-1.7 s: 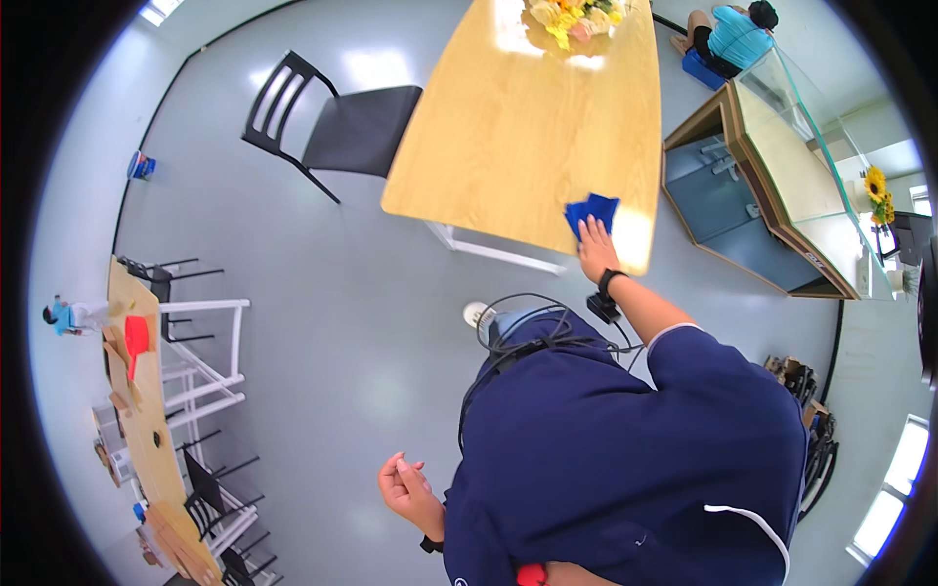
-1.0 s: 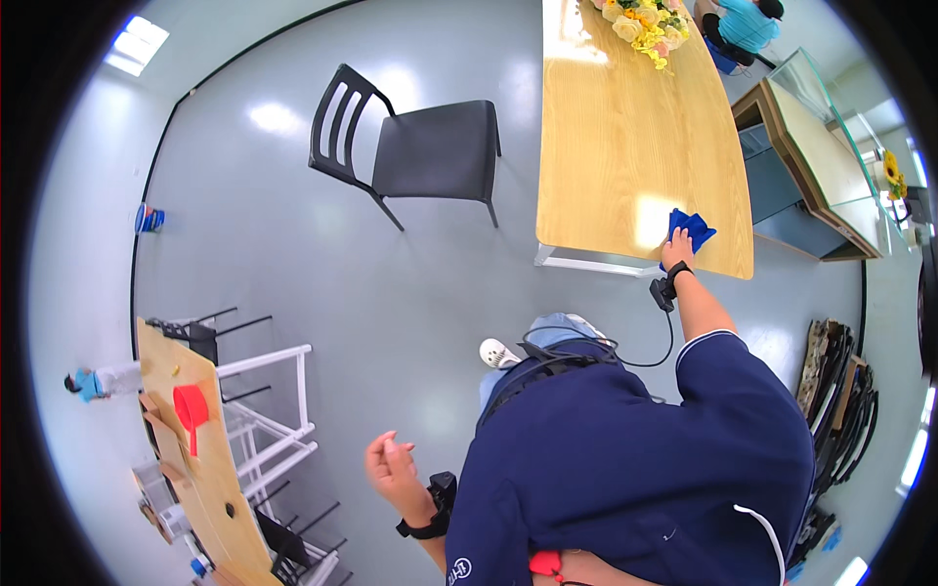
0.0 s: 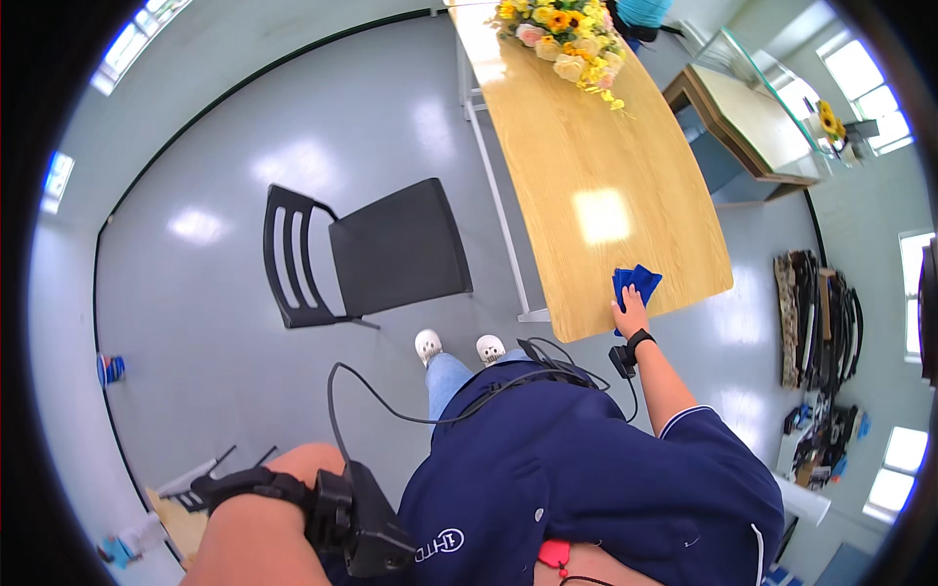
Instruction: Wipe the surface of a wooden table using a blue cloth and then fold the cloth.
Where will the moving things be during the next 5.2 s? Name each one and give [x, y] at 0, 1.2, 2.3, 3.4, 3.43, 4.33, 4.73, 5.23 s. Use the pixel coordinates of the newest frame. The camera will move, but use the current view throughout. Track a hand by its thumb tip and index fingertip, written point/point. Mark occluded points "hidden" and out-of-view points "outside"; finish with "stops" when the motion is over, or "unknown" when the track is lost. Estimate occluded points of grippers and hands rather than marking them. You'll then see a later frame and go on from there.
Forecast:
blue cloth: [635, 286] [606, 288] stops
black plastic chair: [378, 251] [378, 251] [378, 251] [411, 202] [410, 202] hidden hidden hidden
right hand: [611, 300]/[623, 283] [553, 420]/[552, 421] [560, 401]/[556, 409] [492, 314]/[489, 320] [491, 310]/[488, 316] [467, 332]/[459, 335] [476, 318]/[471, 320] [470, 324]/[468, 325]

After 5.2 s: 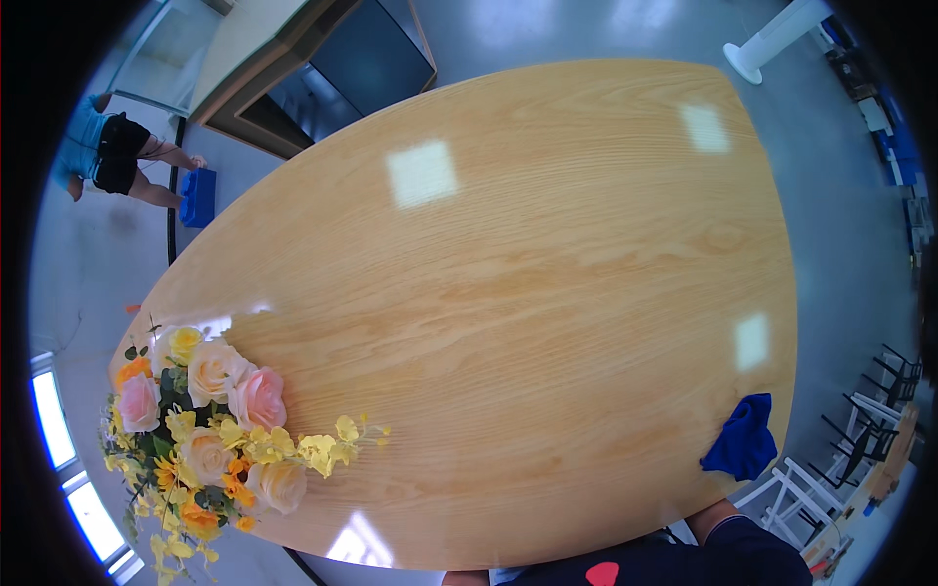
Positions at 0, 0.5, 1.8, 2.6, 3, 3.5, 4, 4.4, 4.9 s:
left hand: [494, 502]/[493, 502] [483, 490]/[483, 486] [498, 470]/[501, 468] [497, 473]/[500, 470] [494, 468]/[497, 464] [454, 482]/[458, 478] [543, 541]/[542, 534] [569, 543]/[569, 536] [576, 527]/[574, 522]
right hand: [642, 445]/[638, 442] [632, 435]/[627, 427] [671, 468]/[671, 457] [656, 524]/[654, 514] [655, 527]/[648, 517] [561, 535]/[555, 537] [571, 528]/[566, 531] [568, 542]/[564, 535] [586, 528]/[583, 519]

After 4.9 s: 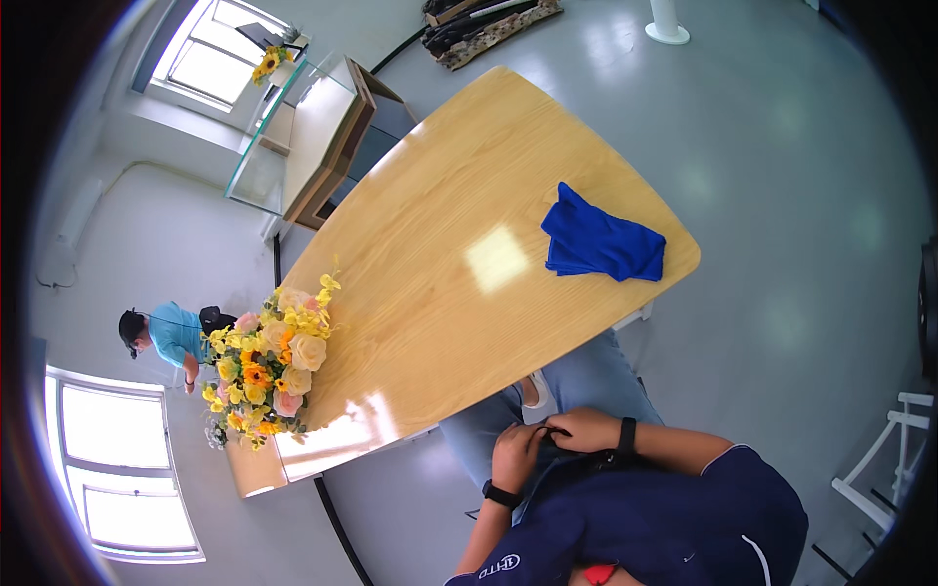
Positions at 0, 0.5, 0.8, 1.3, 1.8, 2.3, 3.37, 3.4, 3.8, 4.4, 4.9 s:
blue cloth: [598, 240] [598, 240] [598, 240] [598, 240] [594, 231] [569, 170] [430, 193] [449, 175] [570, 120] [575, 133] [373, 305]
left hand: [539, 429]/[537, 425] [556, 401]/[555, 408] [496, 413]/[503, 417] [478, 448]/[486, 456] [478, 444]/[493, 457] [481, 447]/[494, 462] [467, 446]/[481, 463] [466, 446]/[480, 463] [470, 440]/[483, 458] stops
right hand: [553, 434]/[554, 429] [577, 408]/[575, 398] [577, 437]/[557, 409] [576, 394]/[567, 372] [619, 259]/[597, 224] [583, 181]/[561, 157] [438, 212]/[433, 191] [455, 193]/[452, 172] [572, 134]/[574, 109] [568, 142]/[573, 122] [372, 320]/[383, 307]

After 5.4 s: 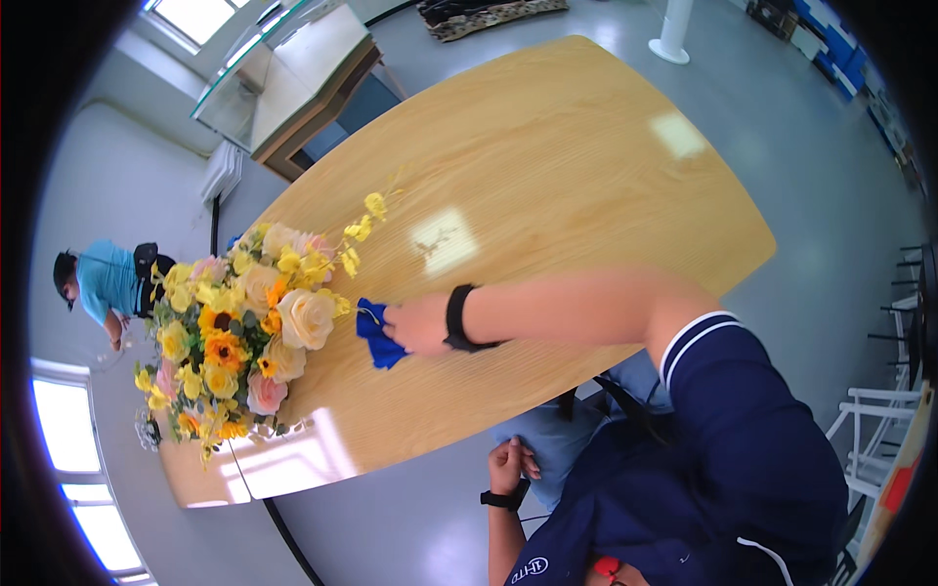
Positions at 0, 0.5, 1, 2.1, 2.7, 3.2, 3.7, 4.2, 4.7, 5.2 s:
blue cloth: [385, 333] [704, 161] [699, 196] [617, 252] [745, 216] [748, 216] [739, 217] [618, 179] [478, 154] [454, 150]
left hand: [515, 436]/[529, 452] [519, 423]/[531, 445] [527, 423]/[538, 443] [519, 422]/[532, 441] [522, 419]/[534, 438] [525, 415]/[539, 434] [533, 420]/[546, 431] [531, 423]/[546, 438] stops
right hand: [406, 342]/[397, 326] [707, 166]/[699, 147] [697, 208]/[690, 176] [637, 273]/[622, 246] [747, 223]/[745, 202] [749, 226]/[748, 202] [738, 228]/[733, 202] [614, 184]/[607, 163] [483, 177]/[466, 146] [475, 175]/[468, 146]

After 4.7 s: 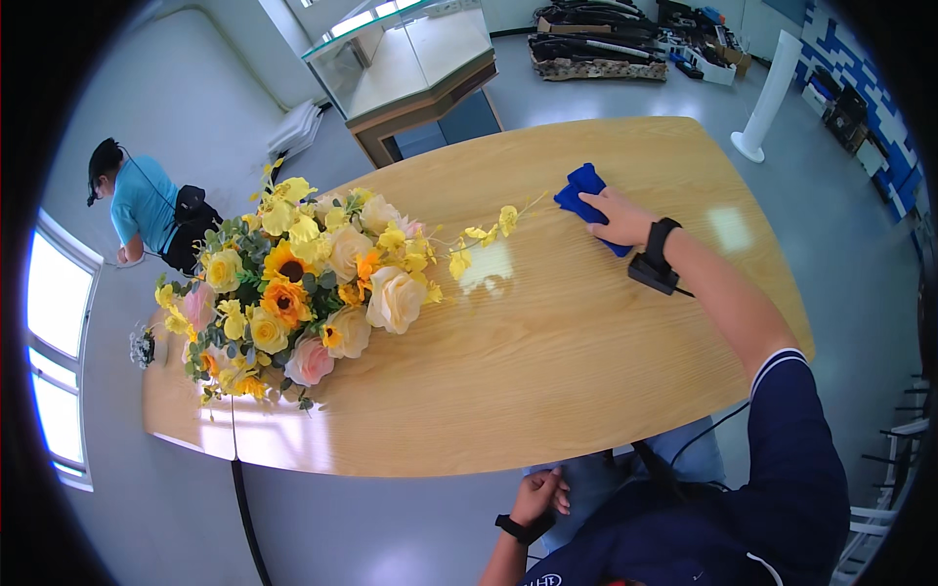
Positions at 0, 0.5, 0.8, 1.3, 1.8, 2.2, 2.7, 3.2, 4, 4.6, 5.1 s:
blue cloth: [591, 204] [568, 192] [484, 203] [441, 423] [493, 439] [529, 433] [523, 431] [486, 439] [358, 444] [300, 412] [357, 377]
left hand: [556, 466]/[565, 486] [556, 469]/[565, 487] [563, 462]/[567, 481] [556, 460]/[562, 479] [543, 479]/[534, 466] [556, 445]/[508, 432] [568, 423]/[524, 408] [514, 437]/[465, 414] [364, 444]/[333, 423] [301, 408]/[299, 407] [355, 367]/[334, 347]
right hand: [591, 226]/[581, 192] [582, 222]/[580, 192] [504, 227]/[502, 204] [486, 430]/[454, 418] [559, 457]/[513, 440] [616, 465]/[585, 440] [702, 453]/[697, 452] [691, 438]/[687, 437] [689, 438]/[684, 435] [687, 436]/[679, 431] [680, 436]/[671, 432]

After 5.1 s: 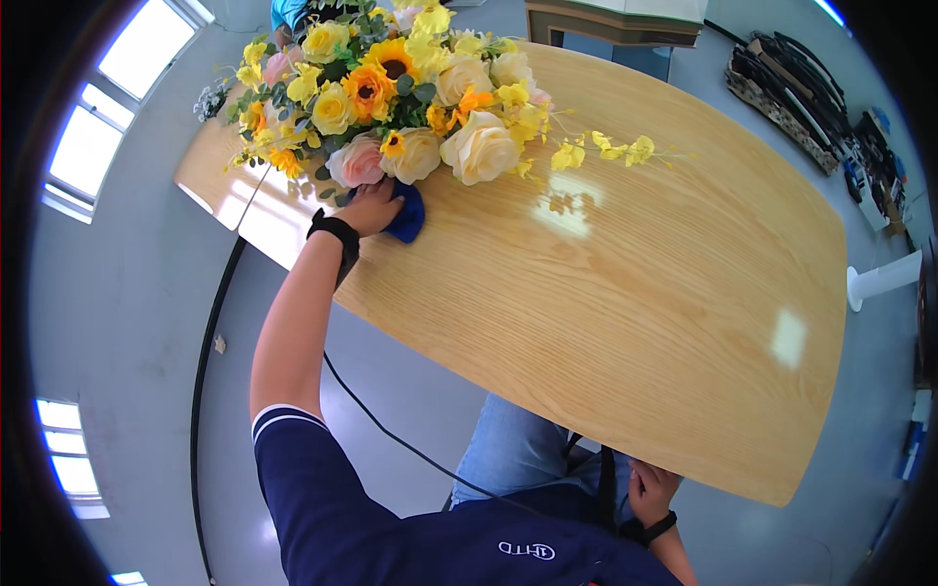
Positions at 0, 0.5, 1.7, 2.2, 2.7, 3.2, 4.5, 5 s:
blue cloth: [396, 209] [465, 206] [519, 329] [522, 331] [523, 334] [518, 332] [523, 356] [620, 488]
left hand: [401, 199]/[392, 171] [475, 197]/[468, 160] [530, 358]/[550, 308] [533, 360]/[551, 309] [492, 371]/[509, 328] [470, 375]/[482, 358] [522, 403]/[533, 404] [603, 478]/[621, 470]
right hand: [638, 471]/[634, 461] [635, 475]/[632, 466] [640, 476]/[636, 469] [637, 474]/[635, 467] [637, 475]/[635, 468] [638, 476]/[636, 468] [639, 498]/[639, 489] [630, 470]/[638, 453]

